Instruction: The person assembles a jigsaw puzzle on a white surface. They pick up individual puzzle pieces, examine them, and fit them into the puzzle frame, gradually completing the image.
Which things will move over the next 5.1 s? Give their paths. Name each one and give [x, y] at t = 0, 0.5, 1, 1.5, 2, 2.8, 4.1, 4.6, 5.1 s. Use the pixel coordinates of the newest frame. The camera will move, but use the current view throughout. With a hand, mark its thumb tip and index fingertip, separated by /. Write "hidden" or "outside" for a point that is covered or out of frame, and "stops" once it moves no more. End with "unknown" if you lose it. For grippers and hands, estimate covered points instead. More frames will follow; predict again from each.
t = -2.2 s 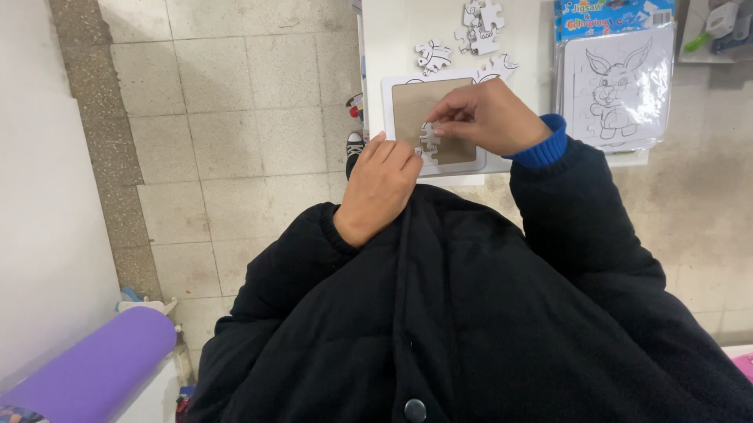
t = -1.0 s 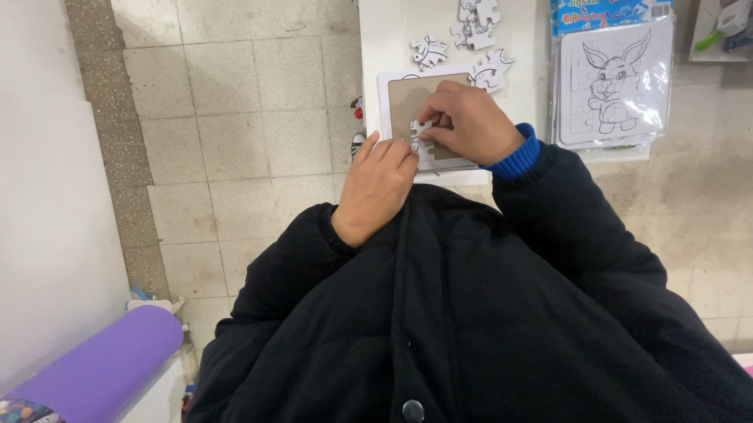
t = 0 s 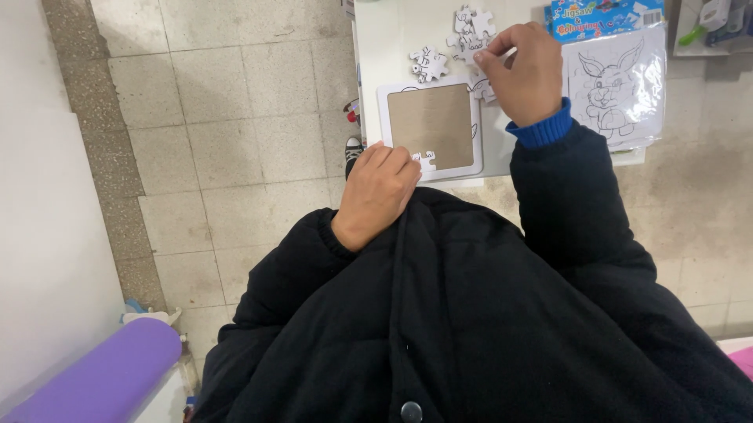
white corner puzzle piece: hidden hidden hidden hidden hidden [460, 110] [450, 150] [456, 150] [456, 148]
brown-backed puzzle piece: hidden hidden [508, 14] [493, 15] [477, 16] stops
left hand: [418, 174]/[412, 171] [416, 172]/[413, 168] [417, 172]/[412, 169] [415, 172]/[412, 167] [416, 174]/[411, 170] [413, 171]/[410, 166] [409, 173]/[405, 164] [401, 173]/[402, 163] [402, 171]/[399, 166]
right hand: [482, 55]/[499, 55] [472, 38]/[495, 23] [502, 19]/[503, 10] [477, 53]/[487, 43] [483, 46]/[490, 20] [465, 113]/[462, 98] [469, 178]/[455, 159] [465, 166]/[462, 153] [463, 161]/[462, 131]

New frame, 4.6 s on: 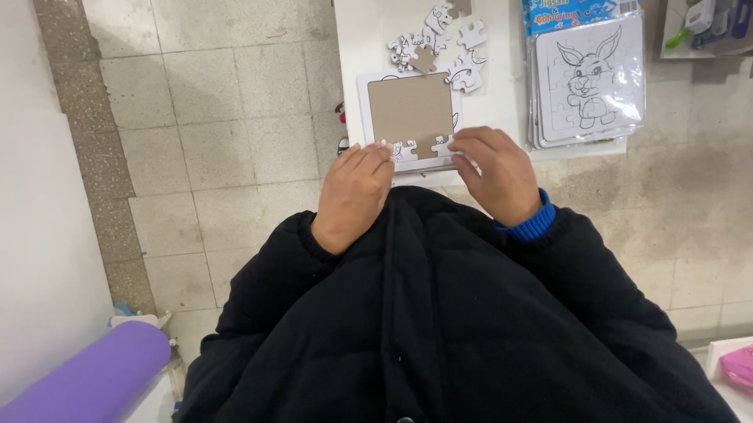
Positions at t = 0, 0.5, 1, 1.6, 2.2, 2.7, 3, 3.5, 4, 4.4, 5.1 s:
brown-backed puzzle piece with curved line: [425, 59] [425, 59] [425, 59] [427, 62] [429, 60] [438, 130] [429, 147] [423, 147] [418, 146] [420, 142] [442, 120]
right hand: [455, 161]/[451, 147] [452, 156]/[450, 125] [440, 168]/[434, 149] [431, 82]/[435, 49] [435, 69]/[432, 55] [444, 137]/[434, 121] [437, 141]/[438, 134] [424, 141]/[419, 132] [421, 143]/[417, 135] [434, 134]/[418, 122] [448, 112]/[442, 97]

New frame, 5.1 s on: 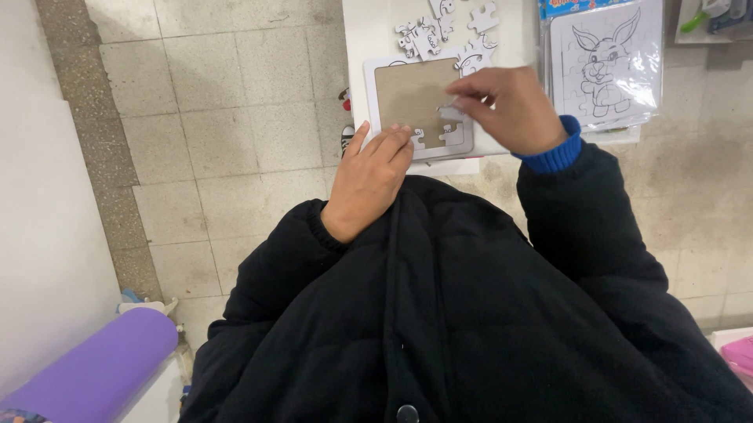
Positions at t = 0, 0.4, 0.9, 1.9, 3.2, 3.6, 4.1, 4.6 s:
brown-backed puzzle piece with curved line: [451, 110] [483, 23] hidden hidden hidden hidden hidden hidden
white puzzle piece with arcs: hidden hidden hidden hidden [466, 46] [464, 44] [433, 134] [427, 139]
right hand: [456, 104]/[450, 89] [484, 31]/[483, 4] [440, 53]/[449, 39] [458, 43]/[457, 21] [466, 47]/[480, 30] [464, 58]/[475, 36] [446, 129]/[441, 118] [435, 141]/[432, 129]

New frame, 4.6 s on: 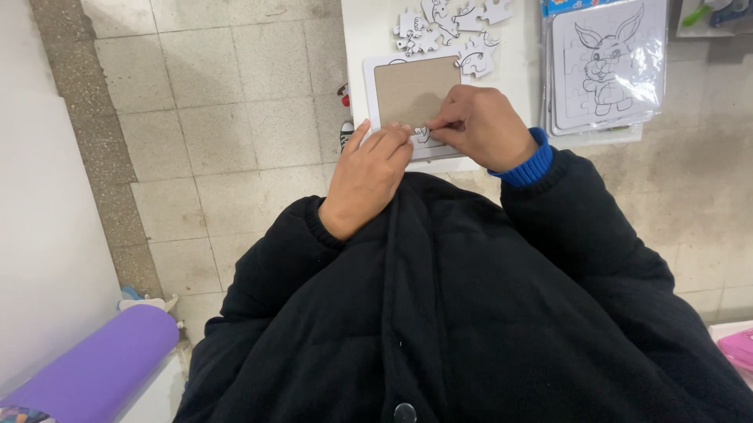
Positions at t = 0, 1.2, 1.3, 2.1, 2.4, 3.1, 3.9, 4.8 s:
white puzzle piece with arcs: [426, 134] [473, 26] hidden hidden hidden hidden hidden hidden
right hand: [434, 136]/[431, 124] [463, 45]/[477, 31] [451, 41]/[472, 11] [437, 33]/[450, 26] [445, 30]/[469, 9] [454, 26]/[462, 22] [458, 21]/[470, 10] [449, 26]/[472, 13]

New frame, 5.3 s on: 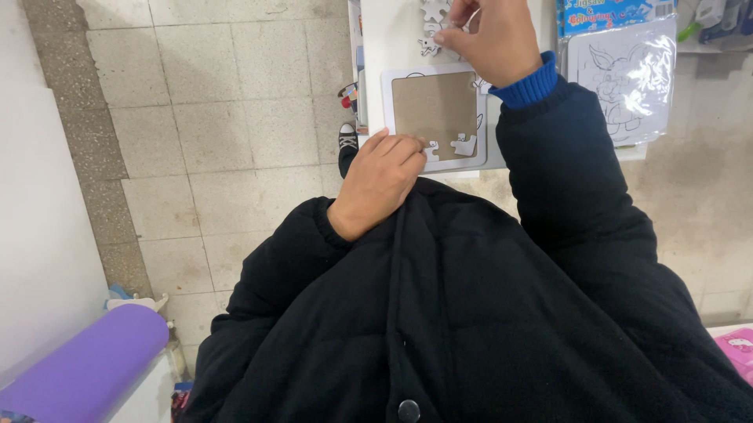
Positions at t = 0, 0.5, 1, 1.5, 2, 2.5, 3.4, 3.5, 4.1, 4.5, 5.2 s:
white puzzle piece with paw drawing: [429, 46] [426, 45] [466, 95] [437, 137] [437, 136] [443, 138] hidden hidden hidden hidden hidden
white edge puzzle piece with line drawing: [431, 152] [431, 152] [431, 152] [431, 152] [431, 152] [431, 152] [431, 152] [431, 152] [431, 152] [433, 134] [420, 139]
left hand: [415, 168]/[420, 157] [413, 169]/[418, 160] [414, 165]/[417, 153] [409, 163]/[420, 144] [412, 161]/[418, 142] [432, 155]/[442, 120] [431, 152]/[439, 122] [433, 154]/[441, 122] [435, 48]/[422, 45] [434, 144]/[433, 114] [400, 163]/[410, 126]
right hand: [440, 36]/[456, 21] [429, 45]/[449, 26] [473, 87]/[469, 75] [445, 133]/[445, 117] [460, 147]/[463, 129] [470, 147]/[471, 139] [476, 89]/[497, 51] [472, 87]/[492, 51] [512, 50]/[512, 33] [487, 92]/[498, 64] [473, 105]/[484, 73]

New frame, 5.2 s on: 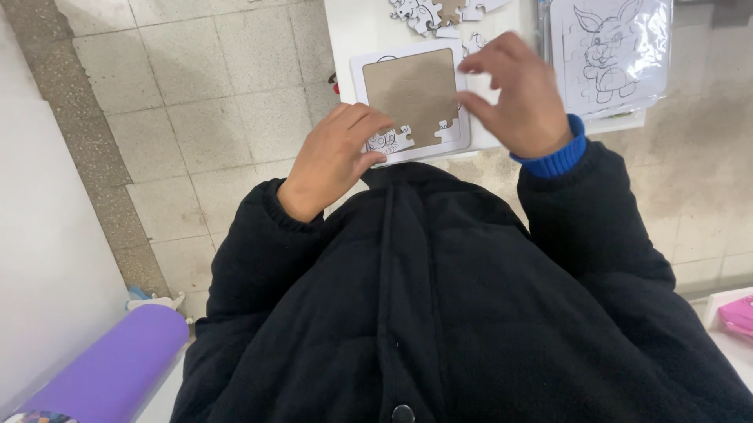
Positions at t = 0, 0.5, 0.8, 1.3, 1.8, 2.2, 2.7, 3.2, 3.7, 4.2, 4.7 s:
mostly blank white puzzle piece: hidden hidden hidden hidden hidden hidden [491, 25] [477, 65] [453, 84] [478, 74] [472, 54]
left hand: [385, 162]/[393, 124] [379, 152]/[387, 121] [370, 145]/[379, 126] [380, 153]/[391, 125] [385, 158]/[389, 139] [393, 169]/[399, 149] [392, 167]/[397, 153] [386, 159]/[394, 148] [384, 156]/[392, 141] stops
right hand: [457, 99]/[465, 66] [407, 150]/[407, 129] [409, 152]/[408, 139] [420, 136]/[417, 119] [426, 141]/[412, 139] [451, 104]/[436, 93] [494, 26]/outside [492, 66]/[492, 45] [468, 91]/[465, 73] [491, 76]/[490, 59] [473, 67]/[477, 42]

